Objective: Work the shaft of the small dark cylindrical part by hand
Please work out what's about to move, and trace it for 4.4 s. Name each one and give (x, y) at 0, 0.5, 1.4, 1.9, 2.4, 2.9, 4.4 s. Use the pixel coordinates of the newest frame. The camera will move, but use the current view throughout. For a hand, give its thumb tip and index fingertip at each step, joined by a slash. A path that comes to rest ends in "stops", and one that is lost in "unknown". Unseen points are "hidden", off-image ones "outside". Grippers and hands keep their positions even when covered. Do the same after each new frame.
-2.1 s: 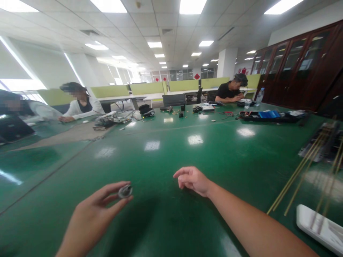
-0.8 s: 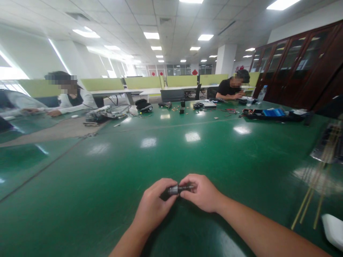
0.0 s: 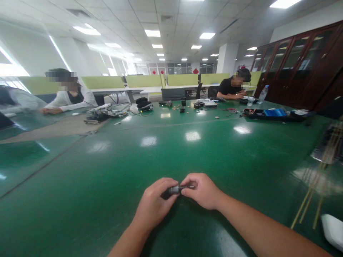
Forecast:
small dark cylindrical part with shaft: (176, 189) (176, 189) (174, 188) (174, 188) (173, 187) (172, 186) (162, 172)
left hand: (175, 192)/(178, 186) (174, 192)/(178, 185) (173, 191)/(176, 184) (173, 191)/(177, 184) (173, 190)/(176, 183) (172, 189)/(175, 182) (165, 178)/(159, 168)
right hand: (183, 192)/(180, 189) (183, 192)/(180, 189) (183, 192)/(182, 189) (182, 191)/(183, 188) (182, 189)/(184, 188) (183, 188)/(186, 187) (194, 167)/(196, 184)

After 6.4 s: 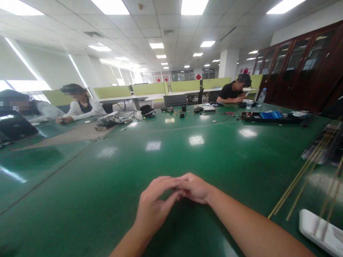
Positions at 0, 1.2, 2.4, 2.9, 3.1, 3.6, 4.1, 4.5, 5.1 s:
small dark cylindrical part with shaft: hidden hidden hidden hidden hidden (164, 174) (170, 180) stops
right hand: (177, 183)/(175, 190) (177, 178)/(171, 186) (177, 179)/(171, 185) (176, 179)/(171, 186) (175, 180)/(170, 187) (177, 176)/(177, 173) (180, 184)/(176, 172) (178, 184)/(176, 178) (176, 183)/(176, 180)

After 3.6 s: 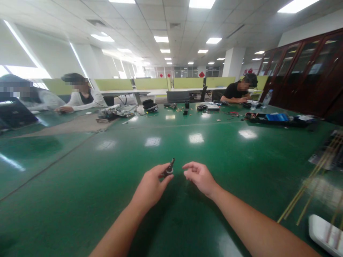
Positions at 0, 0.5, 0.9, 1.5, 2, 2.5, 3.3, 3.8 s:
small dark cylindrical part with shaft: (169, 170) (175, 176) (176, 176) (176, 177) (176, 177) (175, 176) (175, 175) (173, 174)
left hand: (172, 176)/(174, 165) (175, 179)/(177, 172) (175, 180)/(178, 173) (175, 180)/(178, 173) (175, 180)/(178, 173) (175, 179)/(177, 172) (174, 179)/(175, 171) (173, 178)/(174, 171)
right hand: (183, 173)/(182, 170) (184, 180)/(181, 169) (182, 181)/(181, 175) (181, 179)/(181, 177) (182, 180)/(182, 177) (181, 179)/(182, 176) (183, 176)/(185, 175) (184, 175)/(186, 175)

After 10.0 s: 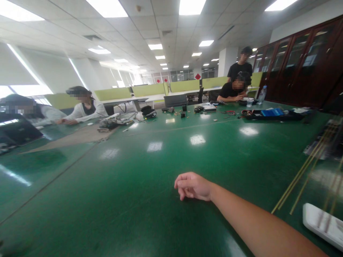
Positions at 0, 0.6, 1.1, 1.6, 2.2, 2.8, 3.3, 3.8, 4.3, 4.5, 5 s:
small dark cylindrical part with shaft: hidden (156, 174) (171, 179) (173, 180) (173, 181) (174, 181) (174, 182) (174, 181) (173, 181) (173, 180) (171, 179)
right hand: (177, 185)/(176, 188) (186, 167)/(181, 170) (184, 184)/(179, 170) (179, 184)/(178, 178) (178, 182)/(179, 181) (179, 181)/(181, 180) (179, 182)/(182, 181) (180, 182)/(182, 181) (180, 181)/(182, 180) stops

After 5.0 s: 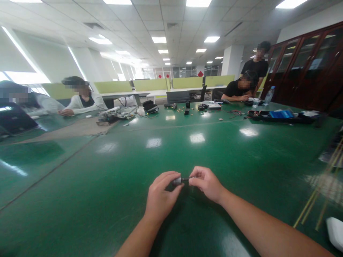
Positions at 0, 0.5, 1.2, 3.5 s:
right hand: (189, 181)/(192, 180) (190, 180)/(192, 179) (191, 177)/(194, 177) (183, 176)/(188, 188)

